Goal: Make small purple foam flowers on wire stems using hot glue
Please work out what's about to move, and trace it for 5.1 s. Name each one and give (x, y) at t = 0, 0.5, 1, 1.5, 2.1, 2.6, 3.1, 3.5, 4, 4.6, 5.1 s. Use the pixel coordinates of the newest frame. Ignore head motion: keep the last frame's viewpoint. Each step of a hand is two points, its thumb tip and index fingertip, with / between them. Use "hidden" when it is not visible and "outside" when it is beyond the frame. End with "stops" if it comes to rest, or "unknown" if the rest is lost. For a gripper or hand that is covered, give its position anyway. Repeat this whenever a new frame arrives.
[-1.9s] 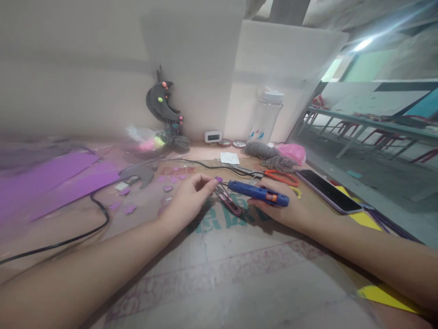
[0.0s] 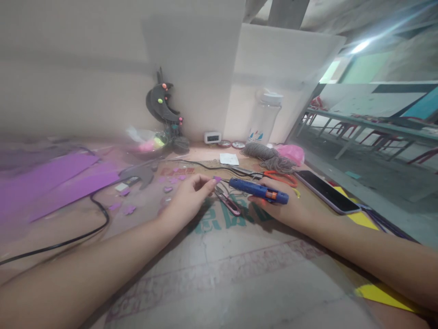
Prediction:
blue hot glue gun: (257, 190) (256, 190) (256, 190) (256, 190) (259, 152) (238, 147) stops
small purple foam flower piece: (217, 180) (218, 180) (218, 182) (219, 182) (219, 182) (219, 182) (220, 182) (222, 183) (223, 184) (225, 186) (221, 183)
left hand: (219, 180)/(215, 187) (220, 181)/(215, 188) (220, 182)/(215, 189) (220, 182)/(216, 188) (219, 182)/(215, 189) (219, 182)/(217, 188) (219, 182)/(217, 189) (221, 183)/(218, 190) (223, 185)/(219, 192) (224, 186)/(221, 193) (221, 183)/(218, 190)
right hand: (254, 195)/(262, 199) (253, 195)/(260, 199) (252, 195)/(259, 197) (251, 196)/(257, 197) (251, 160)/(253, 159) (237, 154)/(239, 153) (235, 178)/(239, 180) (226, 202)/(223, 184) (232, 188)/(232, 193) (231, 188)/(229, 194) (227, 198)/(230, 208)

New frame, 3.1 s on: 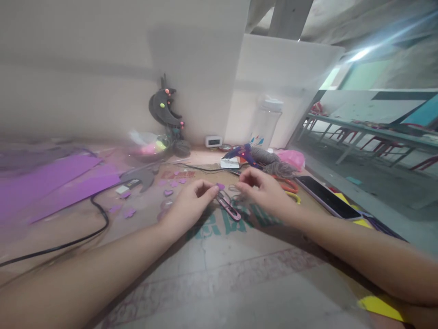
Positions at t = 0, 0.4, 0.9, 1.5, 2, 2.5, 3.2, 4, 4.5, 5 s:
small purple foam flower piece: (220, 186) (221, 187) (223, 188) (225, 190) (221, 187) (226, 194) (228, 193) (225, 208) (227, 204) (229, 197)
left hand: (219, 186)/(217, 194) (221, 188)/(218, 194) (223, 189)/(219, 196) (224, 190)/(221, 197) (221, 187)/(218, 194) (228, 199)/(224, 204) (227, 197)/(225, 204) (225, 204)/(235, 196) (222, 194)/(223, 194) (224, 194)/(220, 211)
right hand: (235, 182)/(239, 184) (225, 206)/(223, 189) (232, 192)/(232, 197) (231, 193)/(229, 198) (227, 202)/(229, 213) (231, 195)/(233, 210) (230, 195)/(230, 196) (226, 207)/(230, 214) (230, 202)/(232, 209) (233, 194)/(232, 199)

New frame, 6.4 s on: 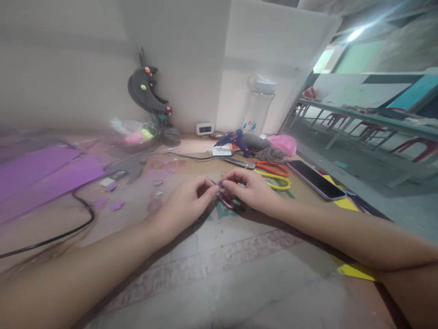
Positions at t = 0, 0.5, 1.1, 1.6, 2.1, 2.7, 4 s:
pink utility knife: (224, 199) (224, 199) (224, 199) (224, 199) (224, 199) (224, 199) (246, 189)
left hand: (219, 187)/(216, 198) (219, 189)/(216, 200) (220, 193)/(219, 203) (220, 189)/(217, 199) (221, 192)/(220, 199) (217, 188)/(217, 194) (220, 202)/(217, 203)
right hand: (223, 183)/(222, 185) (224, 180)/(221, 186) (218, 185)/(220, 189) (225, 171)/(220, 172) (231, 171)/(224, 179) (229, 181)/(237, 181) (244, 195)/(229, 182)

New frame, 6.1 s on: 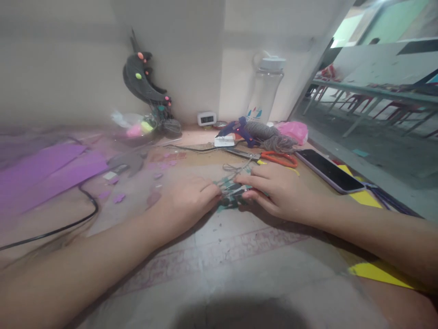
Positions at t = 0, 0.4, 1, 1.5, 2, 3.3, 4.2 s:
right hand: (244, 193)/(236, 184) (243, 196)/(240, 187) (242, 197)/(242, 191) (241, 196)/(244, 192) (240, 197)/(242, 195) (241, 195)/(235, 191) (244, 186)/(235, 179)

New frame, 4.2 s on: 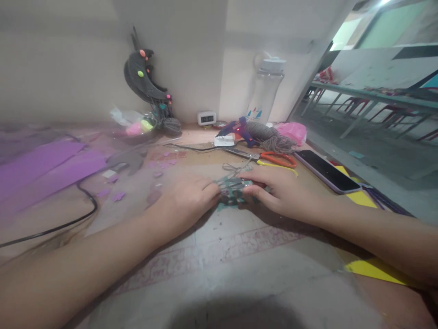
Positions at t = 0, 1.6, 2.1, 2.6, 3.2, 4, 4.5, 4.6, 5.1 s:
left hand: (217, 198)/(212, 198) (215, 181)/(212, 188) (220, 183)/(216, 192) (224, 184)/(222, 193) (211, 167)/(216, 172) (215, 171)/(217, 181) (217, 176)/(215, 188) stops

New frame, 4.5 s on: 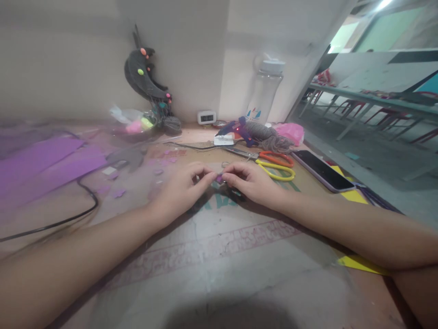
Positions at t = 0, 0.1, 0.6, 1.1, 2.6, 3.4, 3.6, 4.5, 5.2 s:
left hand: (217, 174)/(215, 186) (216, 171)/(216, 184) (216, 174)/(216, 184) (210, 171)/(218, 172) (216, 175)/(217, 181) (216, 174)/(217, 182) (217, 173)/(218, 180) (218, 176)/(218, 183) (218, 176)/(218, 183)

